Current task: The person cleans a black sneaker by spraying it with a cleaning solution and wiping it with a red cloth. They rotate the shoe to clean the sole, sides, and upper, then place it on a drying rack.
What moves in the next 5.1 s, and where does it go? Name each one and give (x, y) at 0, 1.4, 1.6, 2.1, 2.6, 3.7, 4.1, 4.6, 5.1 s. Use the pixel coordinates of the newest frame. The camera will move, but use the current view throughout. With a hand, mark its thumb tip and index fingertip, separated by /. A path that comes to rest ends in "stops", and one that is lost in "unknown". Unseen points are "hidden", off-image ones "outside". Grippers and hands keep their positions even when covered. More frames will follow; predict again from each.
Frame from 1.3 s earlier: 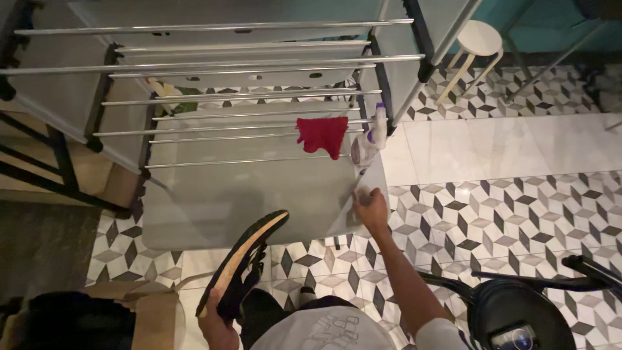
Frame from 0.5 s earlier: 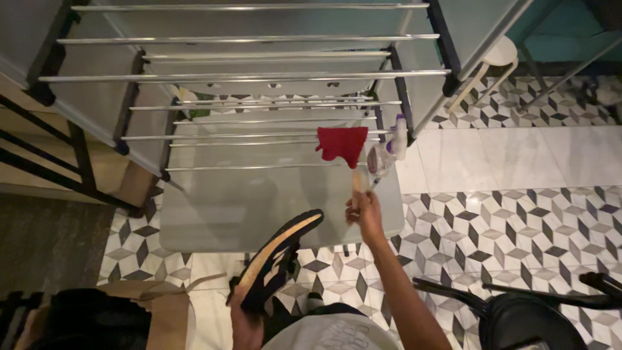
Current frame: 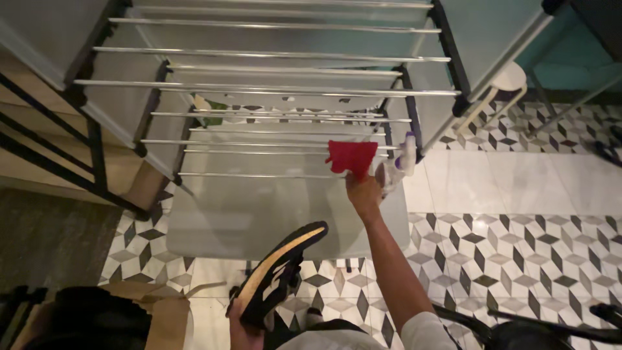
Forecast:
black sneaker with white stripes: (275, 277) (269, 275) (273, 273) (277, 264) (269, 275) (312, 257) (420, 255) (458, 272) (448, 267)
small wooden brush: hidden hidden (356, 197) (353, 172) hidden (364, 182) stops
left hand: (235, 301)/(247, 289) (224, 299)/(239, 287) (227, 298)/(241, 285) (232, 289)/(249, 276) (224, 305)/(237, 290) (267, 278)/(284, 269) (364, 268)/(368, 247) (415, 322)/(418, 256) (433, 304)/(420, 251)
right hand: (348, 172)/(355, 176) (361, 191)/(360, 176) (343, 207)/(340, 197) (350, 181)/(360, 159) (354, 179)/(350, 171) (339, 317)/(329, 275) (392, 288)/(406, 264) (422, 316)/(430, 279) (419, 317)/(424, 282)

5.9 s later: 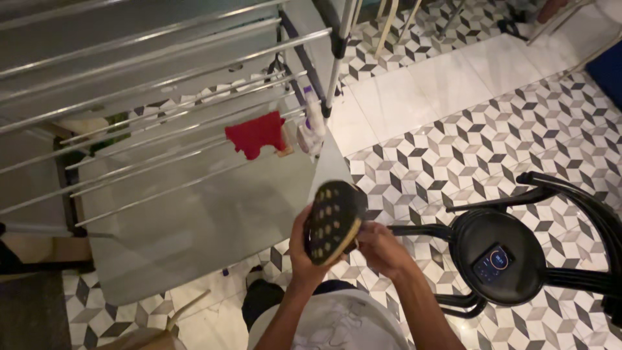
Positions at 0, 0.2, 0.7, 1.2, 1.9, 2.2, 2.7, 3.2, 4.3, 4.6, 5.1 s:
black sneaker with white stripes: (333, 224) (342, 230) (338, 226) (365, 227) (381, 259) (366, 253) (265, 244) (138, 316) outside outside outside
clear spray bottle with purple nozzle: (311, 126) (311, 126) (311, 126) (311, 126) (325, 122) (295, 183) (160, 289) outside outside outside outside
left hand: (351, 253)/(311, 206) (352, 255)/(314, 209) (336, 253)/(317, 212) (320, 202)/(298, 161) (327, 137)/(314, 120) (311, 180)/(301, 161) (173, 288)/(147, 278) outside outside outside outside
right hand: (355, 234)/(342, 229) (353, 228)/(342, 228) (363, 222)/(348, 218) (403, 240)/(383, 231) (417, 278)/(408, 269) (401, 269)/(387, 264) (295, 236)/(288, 236) (154, 278)/(154, 288) outside outside outside

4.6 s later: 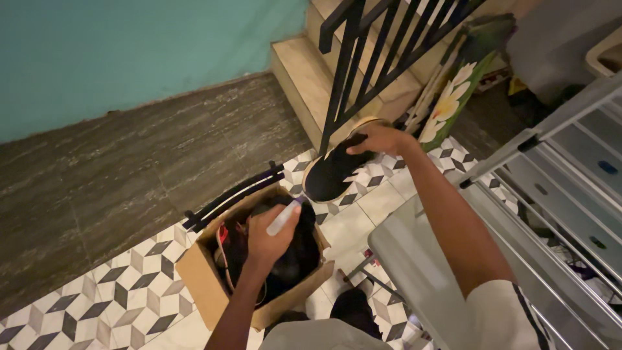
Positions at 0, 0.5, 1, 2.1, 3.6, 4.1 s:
black sneaker with white stripes: (340, 165) (362, 181) (365, 185) (348, 183) (356, 172) (357, 167)
clear spray bottle with purple nozzle: (284, 220) (295, 204) (304, 182) (271, 173) (270, 205) (298, 196)
left hand: (299, 208)/(293, 213) (311, 196)/(304, 194) (318, 177)/(313, 182) (297, 159)/(291, 175) (285, 196)/(286, 204) (315, 191)/(312, 190)
right hand: (349, 153)/(353, 141) (372, 175)/(371, 169) (379, 183)/(373, 176) (388, 187)/(382, 182) (389, 173)/(384, 176) (381, 157)/(367, 156)

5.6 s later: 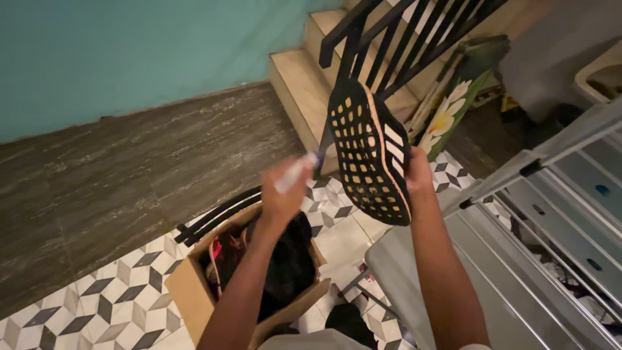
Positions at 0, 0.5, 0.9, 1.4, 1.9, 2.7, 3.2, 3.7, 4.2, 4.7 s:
black sneaker with white stripes: (369, 154) (361, 170) (357, 178) (357, 205) (346, 185) (369, 162) (400, 289) outside outside outside
clear spray bottle with purple nozzle: (295, 175) (265, 156) (249, 174) (263, 261) (264, 267) (263, 268) (308, 266) (488, 349) outside outside
left hand: (313, 169)/(308, 176) (277, 138)/(277, 151) (252, 143)/(256, 148) (247, 225)/(268, 231) (251, 232)/(271, 244) (252, 231)/(271, 242) (325, 243)/(323, 249) outside/(509, 347) outside outside
right hand: (401, 146)/(388, 142) (388, 157)/(377, 155) (386, 163)/(375, 160) (372, 191)/(361, 184) (372, 182)/(370, 174) (384, 173)/(383, 171) (421, 315)/(416, 307) outside outside outside

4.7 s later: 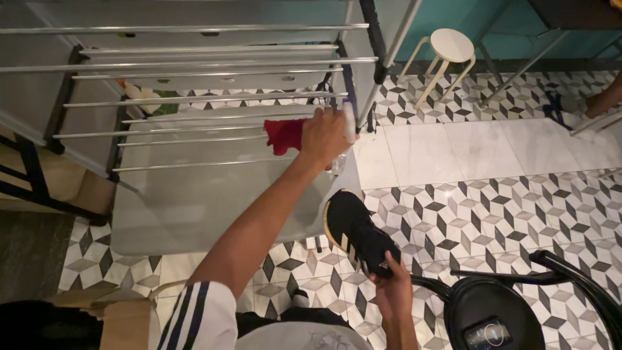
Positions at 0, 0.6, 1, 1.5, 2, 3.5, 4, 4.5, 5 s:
black sneaker with white stripes: (360, 234) (343, 231) (298, 248) (260, 234) (261, 211) (362, 249) (348, 248) (308, 252) (311, 244)
red cloth: (285, 135) (285, 135) (285, 135) (285, 135) (285, 135) (300, 131) (285, 176) (284, 202) (272, 202)
left hand: (357, 141)/(339, 125) (298, 187)/(292, 199) (280, 256)/(285, 238) (237, 227)/(261, 224) (243, 219)/(247, 191) (301, 129)/(299, 112) (267, 162)/(270, 175) (274, 229)/(276, 206) (261, 217)/(264, 197)
right hand: (390, 256)/(389, 250) (376, 235)/(369, 231) (313, 227)/(312, 232) (275, 219)/(277, 219) (284, 214)/(285, 208) (368, 256)/(380, 263) (354, 252)/(365, 257) (317, 254)/(320, 249) (309, 246)/(305, 232)

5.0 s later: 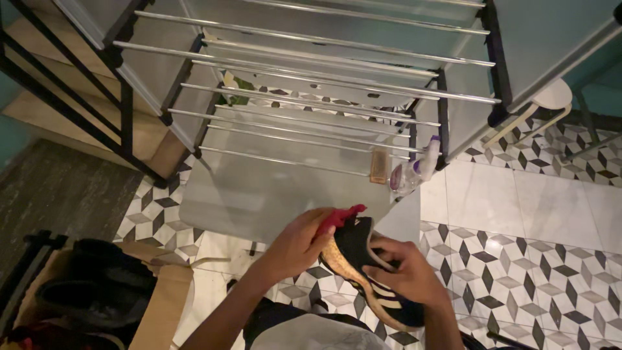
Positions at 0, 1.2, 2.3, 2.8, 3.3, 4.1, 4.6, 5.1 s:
black sneaker with white stripes: (369, 270) (387, 258) (393, 266) (408, 255) (401, 251) (372, 284) (382, 277) (372, 284)
red cloth: (339, 218) (330, 211) (367, 228) (341, 239) (383, 281) (348, 209) (351, 224) (343, 219)
left hand: (333, 232)/(338, 213) (320, 224)/(318, 200) (365, 257)/(371, 224) (325, 238)/(331, 245) (371, 311)/(386, 289) (345, 215)/(349, 210) (348, 229)/(359, 212) (334, 221)/(342, 210)
right hand: (368, 272)/(366, 257) (391, 228)/(387, 218) (401, 222)/(392, 210) (421, 218)/(413, 211) (412, 222)/(401, 211) (361, 269)/(370, 269) (371, 279)/(384, 291) (363, 284)/(392, 296)

